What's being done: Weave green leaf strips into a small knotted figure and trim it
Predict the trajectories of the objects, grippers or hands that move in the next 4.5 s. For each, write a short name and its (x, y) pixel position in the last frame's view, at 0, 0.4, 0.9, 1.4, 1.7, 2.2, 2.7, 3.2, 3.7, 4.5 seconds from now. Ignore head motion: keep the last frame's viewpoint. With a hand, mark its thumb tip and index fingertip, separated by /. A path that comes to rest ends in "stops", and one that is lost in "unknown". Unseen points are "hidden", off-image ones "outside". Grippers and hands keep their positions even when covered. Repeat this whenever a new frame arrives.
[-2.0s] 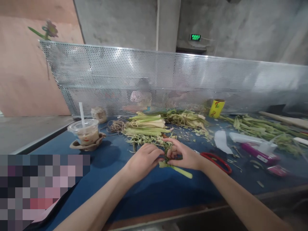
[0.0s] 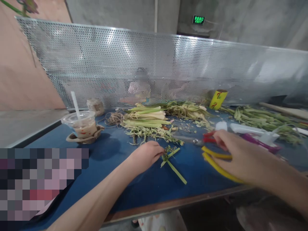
green knotted leaf figure: (168, 160) (170, 158) (170, 157) (172, 157) (171, 157) (170, 155) (168, 155) (166, 153) (168, 152) (170, 151)
red and yellow scissors: (208, 146) (204, 169) (202, 166) (204, 168) (203, 167) (201, 166) (195, 162) (186, 156) (185, 156) (190, 155)
left hand: (161, 153)/(164, 156) (162, 155)/(164, 155) (161, 156)/(165, 144) (163, 153)/(166, 151) (163, 152)/(165, 153) (163, 148)/(166, 150) (161, 149)/(164, 150) (156, 147)/(163, 138) (156, 146)/(168, 132) (160, 150)/(162, 124)
right hand: (210, 156)/(214, 146) (209, 179)/(210, 170) (207, 176)/(208, 166) (213, 178)/(212, 165) (215, 176)/(212, 167) (214, 176)/(213, 172) (209, 170)/(206, 169) (205, 163)/(195, 164) (204, 162)/(193, 163) (208, 163)/(199, 163)

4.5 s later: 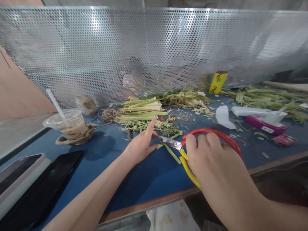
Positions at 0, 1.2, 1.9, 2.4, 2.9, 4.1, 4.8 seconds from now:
green knotted leaf figure: (165, 144) (169, 143) (166, 143) (165, 143) (164, 143) (166, 147) (173, 157)
red and yellow scissors: (184, 147) (199, 154) (189, 151) (187, 151) (183, 148) (174, 145) (197, 143)
left hand: (155, 143)/(154, 115) (166, 134)/(162, 131) (161, 140)/(161, 143) (157, 139)/(159, 141) (156, 140)/(157, 143) (153, 142)/(155, 145) (206, 111)/(205, 112)
right hand: (206, 153)/(196, 154) (226, 167)/(213, 164) (212, 163)/(200, 161) (208, 161)/(197, 161) (202, 157)/(193, 157) (193, 150)/(183, 154) unknown

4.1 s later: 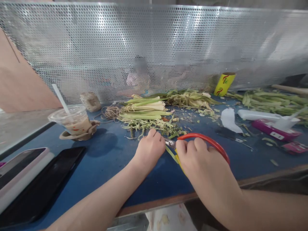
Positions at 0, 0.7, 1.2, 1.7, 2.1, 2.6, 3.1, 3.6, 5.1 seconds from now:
green knotted leaf figure: (168, 148) (176, 158) (176, 158) (160, 134) (146, 129) (152, 127) (153, 127) (152, 131) (158, 132)
red and yellow scissors: (178, 146) (207, 145) (221, 145) (208, 138) stops
left hand: (156, 141)/(158, 146) (213, 112)/(211, 114) (172, 110)/(174, 112) (158, 128)/(157, 121) (143, 126)/(138, 113) (143, 130)/(143, 119) (148, 133)/(147, 126) (151, 140)/(150, 124) (150, 133)/(153, 133)

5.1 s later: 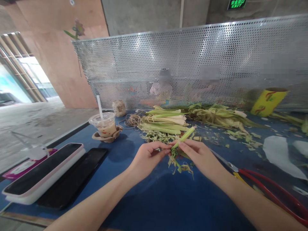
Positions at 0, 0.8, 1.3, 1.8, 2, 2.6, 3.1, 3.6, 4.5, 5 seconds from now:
green knotted leaf figure: (177, 150) (171, 145) (169, 145) (169, 147) (165, 152) (166, 155) (171, 157) (175, 171) (168, 165) (168, 165)
left hand: (169, 151)/(172, 151) (163, 143)/(165, 137) (165, 145)/(163, 126) (169, 147)/(166, 142) (166, 142)/(164, 147) (169, 146)/(166, 150) (168, 149)/(166, 154) (177, 162)/(173, 168) (137, 116)/(135, 112) (132, 97)/(130, 97)
right hand: (178, 142)/(170, 149) (176, 160)/(165, 162) (174, 160)/(165, 155) (175, 161)/(166, 158) (175, 162)/(164, 157) (175, 159)/(170, 155) (177, 149)/(175, 152) (190, 142)/(188, 147) (184, 150)/(185, 157) (186, 148)/(187, 157)

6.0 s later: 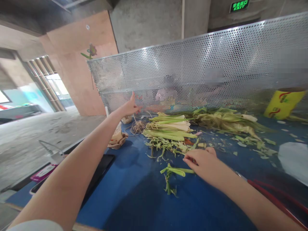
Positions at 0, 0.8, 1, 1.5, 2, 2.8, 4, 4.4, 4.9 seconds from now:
tangled brown twine: (138, 126) (138, 125) (137, 124) (135, 124) (135, 127) (125, 129) (132, 126) (131, 126) (127, 130)
left hand: (141, 107)/(138, 98) (128, 82)/(131, 81) (123, 74)/(125, 67) (111, 59)/(112, 52) (122, 83)/(132, 89) (150, 108)/(159, 88) (125, 96)/(124, 102) (128, 81)/(133, 87) (140, 100)/(142, 78)
right hand: (186, 157)/(189, 167) (186, 159)/(190, 170) (186, 159)/(189, 169) (187, 155)/(186, 162) (185, 159)/(186, 167) (166, 107)/(165, 107) (215, 69)/(200, 72) (177, 108)/(175, 106) (154, 107)/(152, 110)

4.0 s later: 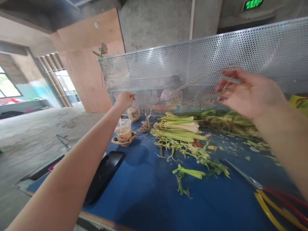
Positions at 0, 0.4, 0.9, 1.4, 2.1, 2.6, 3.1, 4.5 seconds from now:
tangled brown twine: (146, 124) (145, 125) (144, 128) (147, 128) (141, 128) (140, 129) (139, 128) (138, 127)
left hand: (137, 95)/(136, 101) (143, 80)/(147, 87) (154, 100)/(159, 78) (149, 127)/(147, 123) (125, 84)/(121, 88) (122, 105)/(122, 96) (129, 105)/(136, 94) (118, 89)/(119, 93)
right hand: (237, 71)/(220, 74) (191, 109)/(189, 107) (167, 107)/(166, 110) (172, 105)/(171, 109) (171, 115)/(172, 116) (147, 111)/(148, 110) (155, 100)/(151, 100) (231, 61)/(212, 66)

